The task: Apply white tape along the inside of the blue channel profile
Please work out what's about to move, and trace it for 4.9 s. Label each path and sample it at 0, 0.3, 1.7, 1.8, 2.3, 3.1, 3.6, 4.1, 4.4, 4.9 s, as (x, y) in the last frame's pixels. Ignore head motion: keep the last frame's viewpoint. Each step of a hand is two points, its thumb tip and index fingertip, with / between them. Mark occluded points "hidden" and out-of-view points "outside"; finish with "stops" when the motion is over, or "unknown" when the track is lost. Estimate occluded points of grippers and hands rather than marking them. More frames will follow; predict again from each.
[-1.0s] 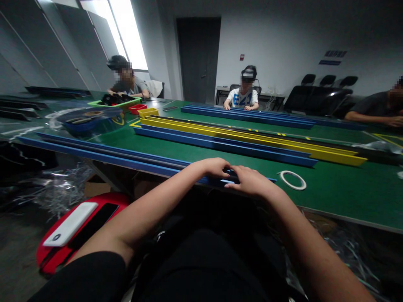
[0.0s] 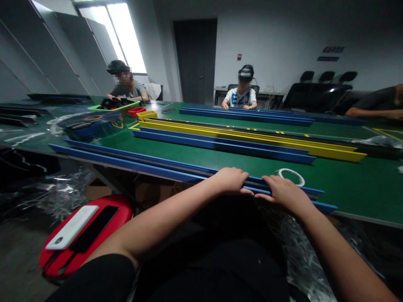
long blue channel profile: (179, 172) (189, 174) (224, 178) (233, 179) (248, 183) (247, 184) (265, 186) (275, 188) (275, 187) (271, 188)
left hand: (255, 196)/(244, 180) (266, 197)/(255, 181) (228, 185)/(217, 171) (238, 187)/(226, 173) (258, 191)/(248, 175) (199, 179)/(197, 165) (234, 187)/(223, 173) (253, 191)/(246, 174) (222, 185)/(221, 167) (193, 179)/(191, 164)
right hand: (257, 194)/(261, 181) (269, 195)/(271, 179) (230, 185)/(235, 171) (241, 187)/(244, 173) (260, 190)/(262, 175) (201, 178)/(211, 169) (236, 187)/(241, 172) (256, 188)/(258, 174) (225, 183)/(229, 169) (201, 181)/(212, 170)

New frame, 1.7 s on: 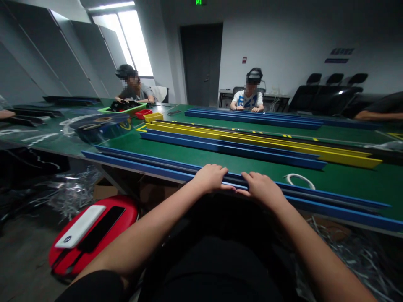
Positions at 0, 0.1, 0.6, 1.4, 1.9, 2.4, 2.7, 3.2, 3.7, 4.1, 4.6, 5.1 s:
long blue channel profile: (232, 182) (241, 184) (257, 188) (256, 189) (275, 192) (286, 195) (285, 194) (282, 194) (294, 195) (305, 199) (303, 198) (299, 198)
left hand: (236, 190)/(224, 175) (246, 192)/(233, 177) (266, 197)/(255, 180) (206, 183)/(203, 168) (242, 191)/(230, 177) (262, 197)/(254, 178) (229, 190)/(228, 171) (200, 182)/(197, 167) (227, 186)/(218, 171) (253, 193)/(238, 177) (235, 189)/(233, 172) (206, 183)/(203, 168)
right hand: (238, 189)/(242, 175) (249, 191)/(252, 177) (268, 195)/(270, 180) (208, 182)/(218, 172) (244, 191)/(248, 176) (264, 193)/(266, 179) (233, 187)/(236, 173) (208, 185)/(219, 173) (236, 189)/(243, 176) (262, 195)/(263, 178) (241, 189)/(244, 173) (211, 185)/(223, 174)

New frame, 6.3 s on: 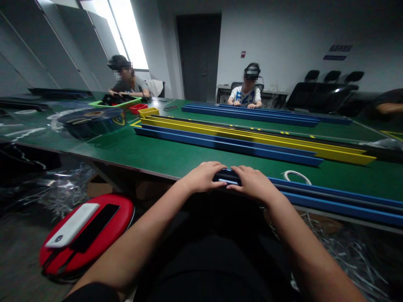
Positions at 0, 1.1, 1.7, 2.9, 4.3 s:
left hand: (226, 184)/(229, 170) (205, 172)/(205, 172) (205, 171)/(204, 170) (202, 175)/(206, 173) (210, 172)/(209, 174)

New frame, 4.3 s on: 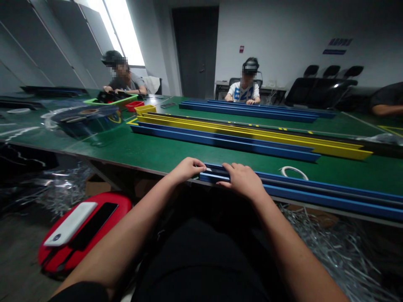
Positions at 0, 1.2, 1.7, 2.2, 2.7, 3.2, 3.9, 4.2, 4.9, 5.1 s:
long blue channel profile: (303, 192) (306, 194) (305, 192) (295, 192) (288, 191) (288, 191) (288, 191) (288, 191) (285, 189) (279, 187)
white tape backing strip: (207, 169) (227, 170) (226, 170) (215, 169) (218, 168) (224, 168) (226, 172) (230, 169) (231, 170) (226, 169)
left hand: (207, 169)/(206, 171) (232, 187)/(225, 170) (227, 182)/(220, 165) (191, 175)/(190, 159) (191, 176)/(192, 160) (202, 179)/(203, 160) (213, 182)/(213, 163) (232, 188)/(228, 168) (228, 183)/(221, 166) (216, 180)/(211, 162)
right hand: (218, 182)/(224, 166) (233, 172)/(228, 172) (234, 169)/(230, 170) (226, 168)/(223, 170) (223, 169)/(225, 169) (236, 167)/(227, 163) (232, 170)/(228, 169) (232, 171)/(231, 171) (237, 169)/(233, 169) (231, 167)/(229, 170)

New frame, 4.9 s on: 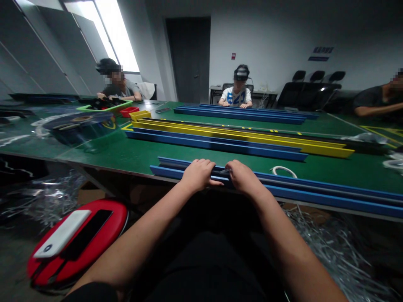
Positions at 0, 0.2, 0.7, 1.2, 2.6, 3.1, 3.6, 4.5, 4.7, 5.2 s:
long blue channel profile: (275, 187) (268, 186) (264, 186) (264, 186) (265, 187) (256, 185) (247, 184) stops
white tape backing strip: (225, 172) (219, 171) (219, 172) (227, 175) (237, 174) (234, 175) (229, 175) (236, 174) (233, 178) (238, 175)
left hand: (222, 184)/(215, 168) (211, 182)/(205, 165) (201, 182)/(197, 165) (208, 183)/(207, 164) (233, 189)/(222, 173) (213, 184)/(206, 168) (195, 181)/(191, 165) (229, 190)/(223, 170) (229, 188)/(222, 172) (230, 189)/(221, 172)
right hand: (230, 171)/(226, 171) (224, 169)/(223, 171) (222, 170)/(222, 169) (232, 172)/(229, 173) (237, 172)/(237, 170) (235, 175)/(234, 175) (234, 175)/(227, 173) (236, 174)/(233, 173) (231, 175)/(234, 175) (240, 174)/(236, 174)

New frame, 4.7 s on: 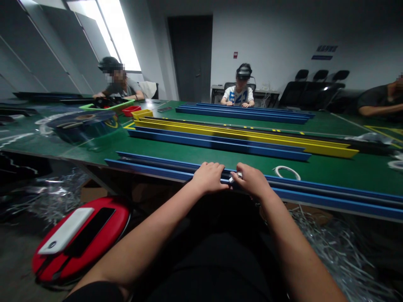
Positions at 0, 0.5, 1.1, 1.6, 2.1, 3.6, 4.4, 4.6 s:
long blue channel profile: (250, 184) (250, 184) (250, 183) (236, 180) stops
white tape backing strip: (236, 177) (241, 174) (246, 175) (234, 172) (235, 172) (235, 175) (245, 165) (245, 166)
left hand: (232, 187)/(224, 171) (232, 188)/(223, 171) (231, 188)/(222, 171) (202, 181)/(197, 164) (199, 180)/(197, 162) (230, 186)/(225, 168) stops
right hand: (233, 174)/(236, 174) (243, 173)/(238, 173) (246, 174)/(246, 174) (237, 171)/(234, 173) (233, 172)/(236, 174) (241, 177)/(239, 181) (243, 168)/(242, 163) (242, 169)/(241, 165)

